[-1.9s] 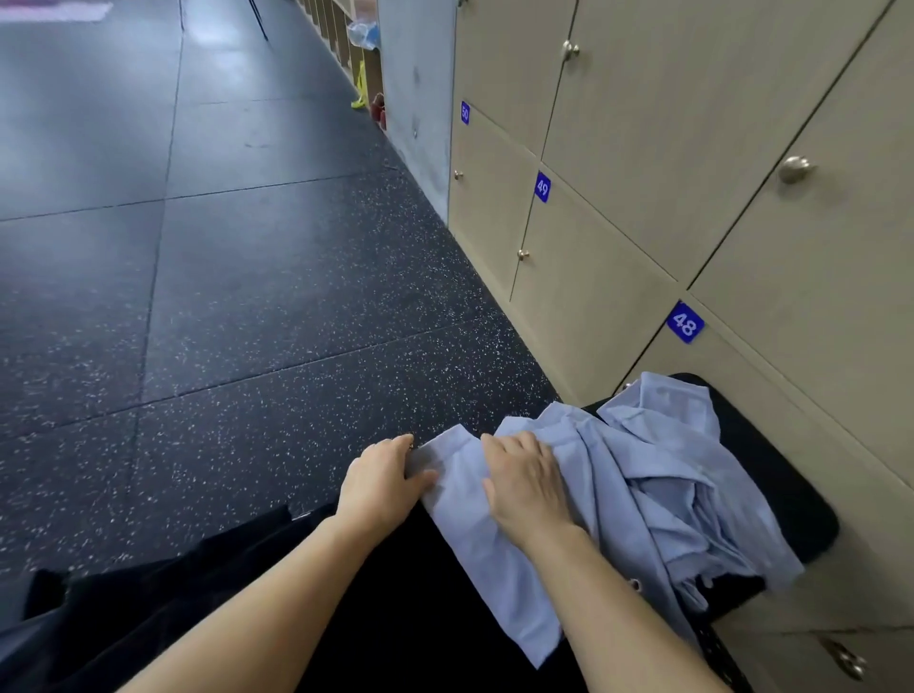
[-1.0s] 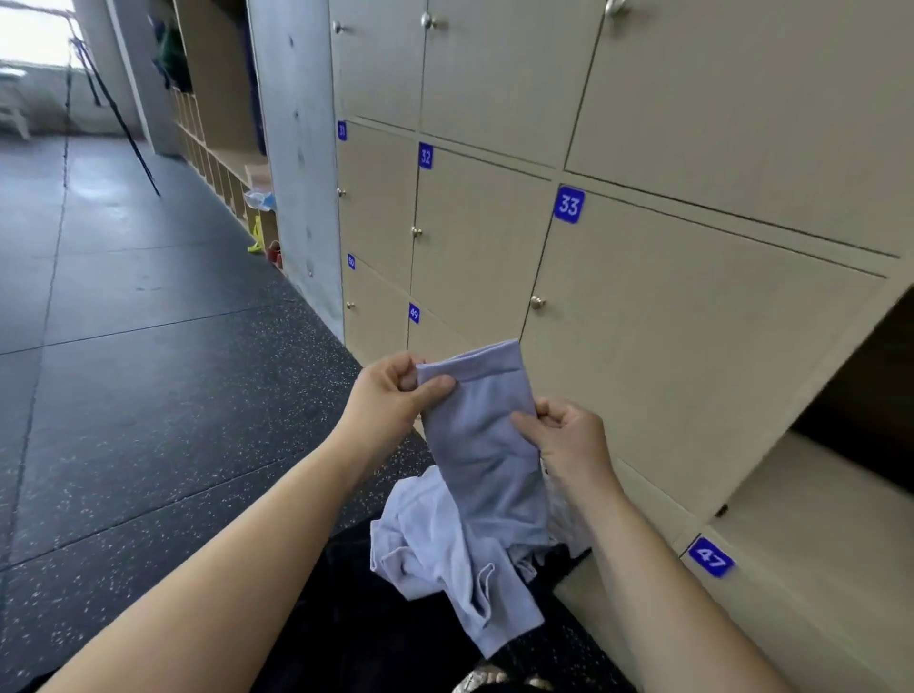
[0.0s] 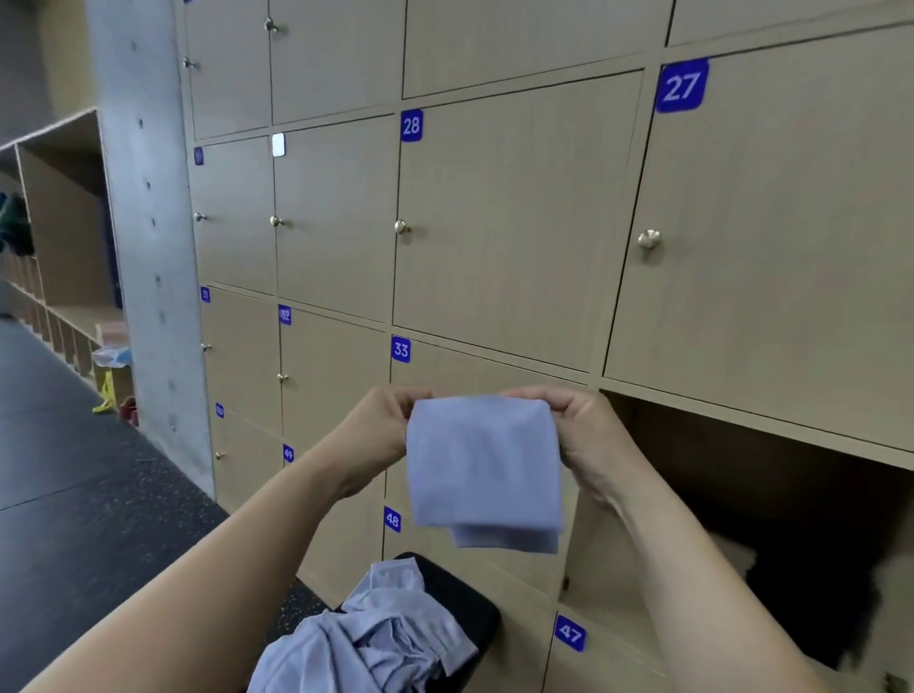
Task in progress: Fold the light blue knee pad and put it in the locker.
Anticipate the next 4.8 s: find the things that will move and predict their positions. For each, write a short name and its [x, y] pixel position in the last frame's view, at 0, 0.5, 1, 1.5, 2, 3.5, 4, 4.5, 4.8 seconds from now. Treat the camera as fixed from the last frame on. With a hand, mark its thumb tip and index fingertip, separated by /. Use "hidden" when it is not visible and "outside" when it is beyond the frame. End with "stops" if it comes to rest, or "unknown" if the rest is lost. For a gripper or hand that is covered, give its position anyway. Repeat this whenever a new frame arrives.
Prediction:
light blue knee pad: [484, 469] [493, 484] [494, 524] [519, 556] [540, 576] [677, 637] [678, 631] [671, 624] [671, 624]
left hand: [433, 441]/[456, 428] [447, 440]/[464, 438] [477, 465]/[464, 494] [493, 521]/[474, 534] [524, 511]/[503, 547] [639, 613]/[643, 597] [653, 638]/[651, 631] [640, 614]/[638, 605] [551, 598]/[551, 568]
right hand: [509, 416]/[497, 403] [531, 433]/[516, 420] [535, 464]/[510, 455] [532, 543]/[544, 555] [567, 531]/[556, 551] [708, 647]/[705, 635] [700, 661]/[699, 645] [690, 656]/[693, 622] [618, 629]/[622, 599]

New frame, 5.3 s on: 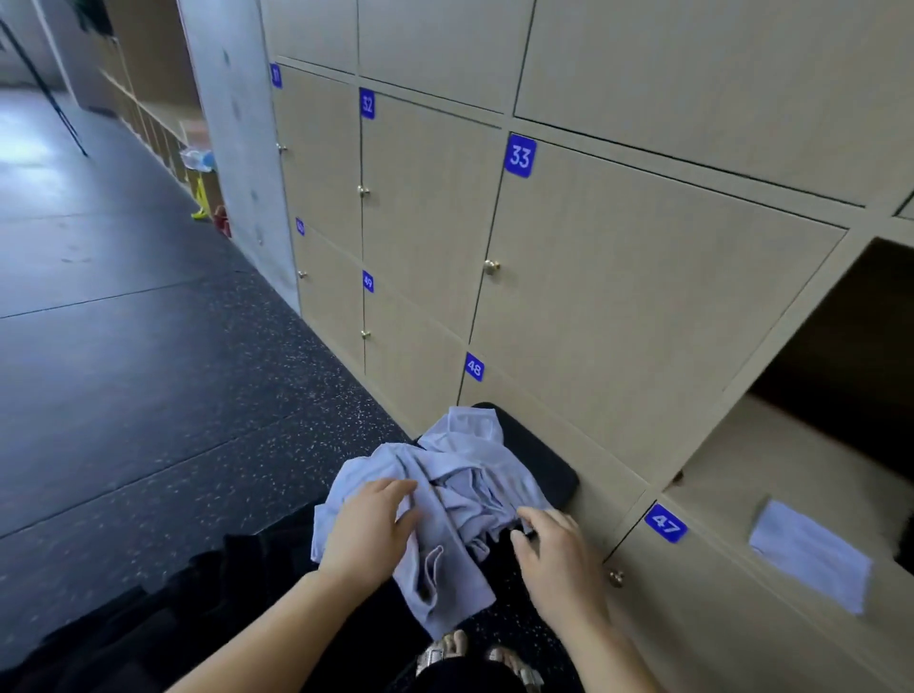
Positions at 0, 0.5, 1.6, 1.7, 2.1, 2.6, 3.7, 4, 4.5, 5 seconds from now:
light blue knee pad: [478, 443] [478, 443] [513, 428] [526, 413] [619, 382] [747, 360] [730, 361] [702, 397] [724, 447] [734, 480]
left hand: [418, 501]/[416, 474] [437, 434]/[429, 432] [483, 393]/[477, 397] [496, 376]/[485, 382] [566, 289]/[585, 290] [836, 166]/[850, 130] [655, 272]/[692, 250] [696, 270]/[693, 310] [810, 353]/[728, 385] [693, 401]/[679, 441]
right hand: [514, 525]/[515, 500] [500, 443]/[500, 436] [537, 428]/[543, 408] [562, 402]/[571, 392] [693, 324]/[696, 298] [818, 336]/[830, 263] [861, 293]/[861, 265] [800, 331]/[784, 304] [801, 397]/[754, 393] [803, 464]/[778, 461]

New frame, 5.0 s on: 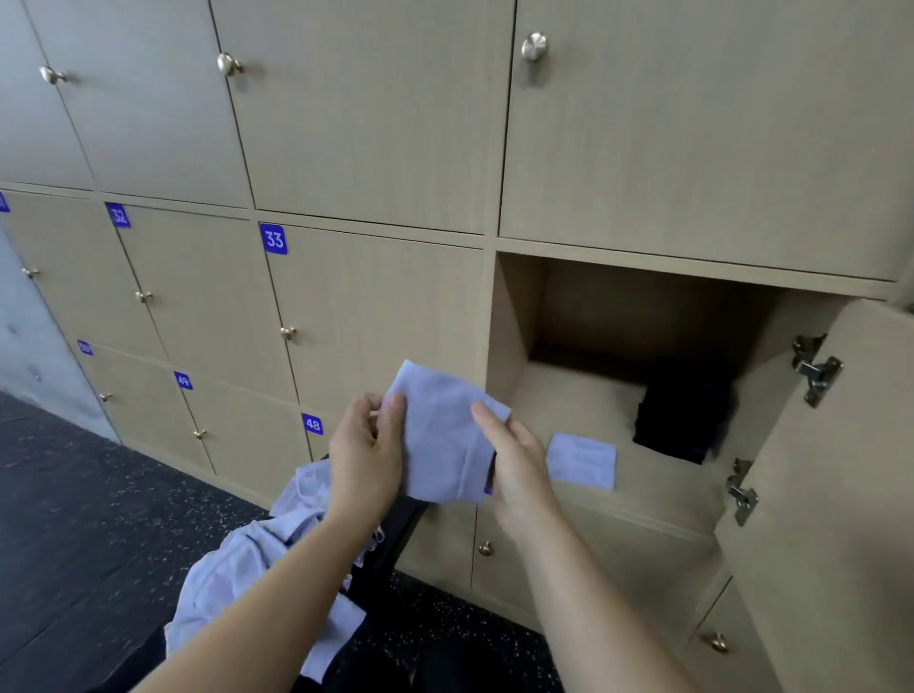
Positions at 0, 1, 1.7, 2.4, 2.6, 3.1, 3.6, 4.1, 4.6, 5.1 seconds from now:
light blue knee pad: [446, 434] [570, 503] [584, 452] [584, 458] [583, 458] [576, 456] stops
left hand: [395, 394]/[396, 423] [540, 480]/[540, 502] [557, 442]/[565, 440] [575, 455]/[559, 440] [568, 454]/[558, 438] [561, 436]/[546, 414] [399, 476]/[380, 448] [217, 616]/[198, 593] [201, 604]/[194, 603] [193, 591]/[190, 600]
right hand: [468, 408]/[463, 412] [604, 496]/[602, 514] [612, 451]/[614, 449] [604, 466]/[609, 446] [604, 468]/[610, 452] [607, 437]/[619, 420] [483, 466]/[493, 437] [320, 568]/[316, 556] [250, 552]/[257, 544] [257, 553]/[260, 559]

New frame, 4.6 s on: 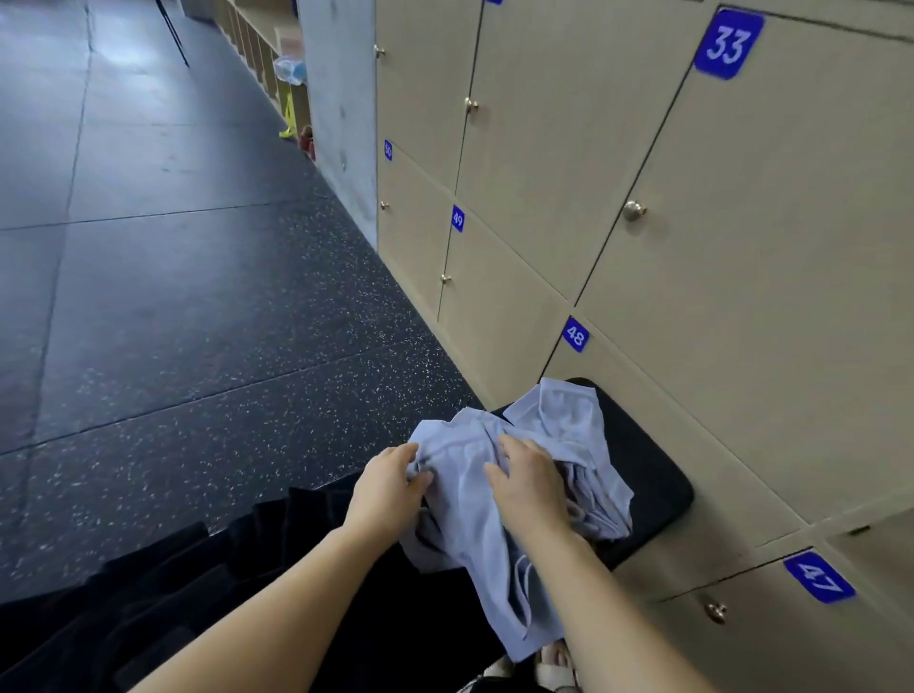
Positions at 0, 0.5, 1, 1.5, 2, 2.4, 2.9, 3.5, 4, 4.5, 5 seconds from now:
light blue knee pad: [468, 522] [469, 513] [652, 476] hidden hidden hidden hidden hidden outside outside outside
left hand: [425, 474]/[416, 465] [422, 456]/[418, 465] [592, 363]/[574, 367] unknown
right hand: [492, 460]/[498, 451] [497, 464]/[501, 475] [708, 421]/[715, 438] outside unknown

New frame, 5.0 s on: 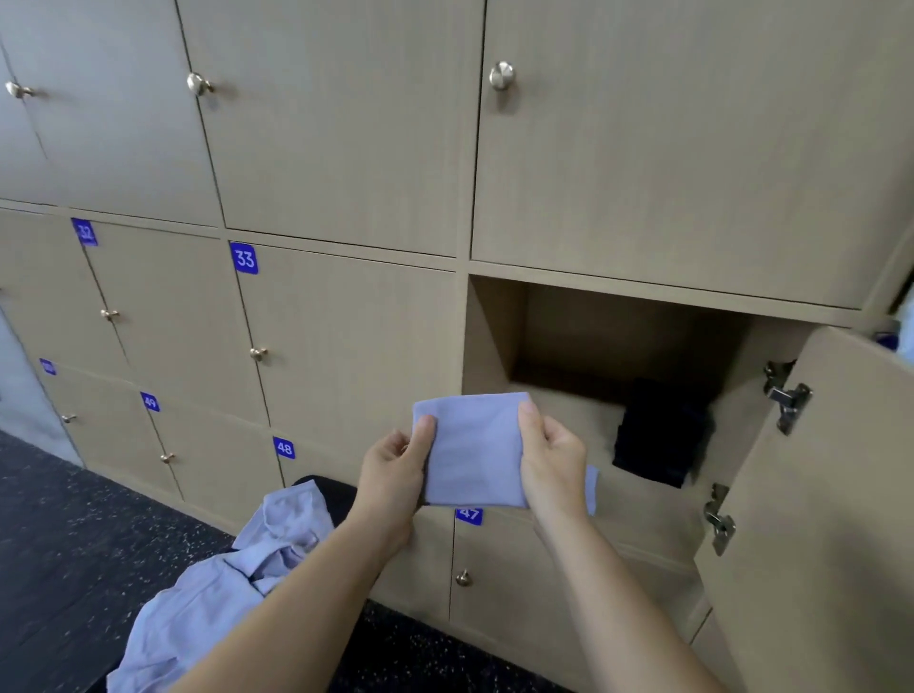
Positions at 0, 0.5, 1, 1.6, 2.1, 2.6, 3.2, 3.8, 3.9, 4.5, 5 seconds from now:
light blue knee pad: [473, 450] [543, 525] [566, 466] [566, 481] [562, 485] [551, 482] stops
light blue knee pad: [156, 661] [156, 661] [156, 661] [156, 661] [156, 661] [156, 661] [156, 661] [156, 661] [156, 661] [111, 608] outside
left hand: [437, 407]/[436, 443] [521, 502]/[518, 519] [544, 449]/[541, 456] [550, 463]/[545, 454] [547, 481]/[539, 469] [523, 461]/[517, 443] [264, 555]/[255, 521] [154, 661]/[139, 641] [163, 647]/[147, 632] [176, 628]/[169, 628] [151, 533]/[136, 550]
right hand: [524, 400]/[523, 451] [579, 528]/[579, 539] [593, 465]/[593, 462] [589, 484]/[591, 466] [579, 494]/[587, 474] [577, 472]/[578, 448] [394, 531]/[401, 493] [240, 609]/[245, 582] [237, 598]/[242, 576] [240, 584]/[240, 583] [245, 500]/[238, 501]

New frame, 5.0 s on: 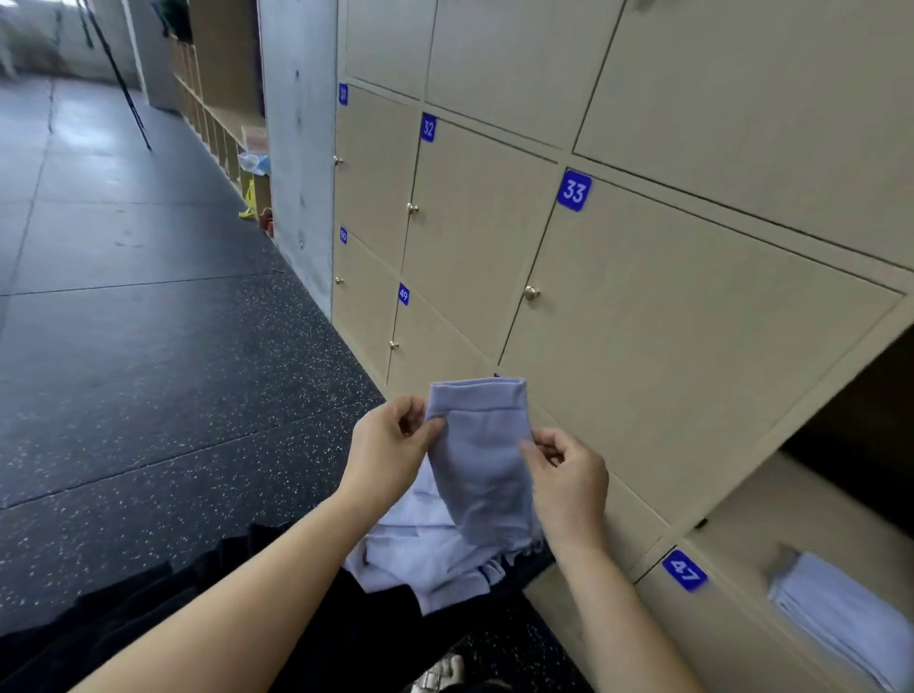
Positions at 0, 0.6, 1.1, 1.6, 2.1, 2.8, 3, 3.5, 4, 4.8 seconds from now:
light blue knee pad: [483, 460] [693, 376] [855, 325] [824, 351] [766, 392] [755, 493] [782, 463] [823, 489] [786, 590] [816, 611]
left hand: [436, 425]/[424, 435] [673, 263]/[671, 266] outside [862, 250]/outside [752, 262]/[807, 321] outside/[863, 428] outside/[812, 423] [867, 419]/[824, 480] [835, 530]/[822, 571] [846, 576]/[847, 579]
right hand: [522, 441]/[520, 440] [857, 325]/[875, 323] outside outside outside [885, 432]/[876, 460] outside outside outside outside

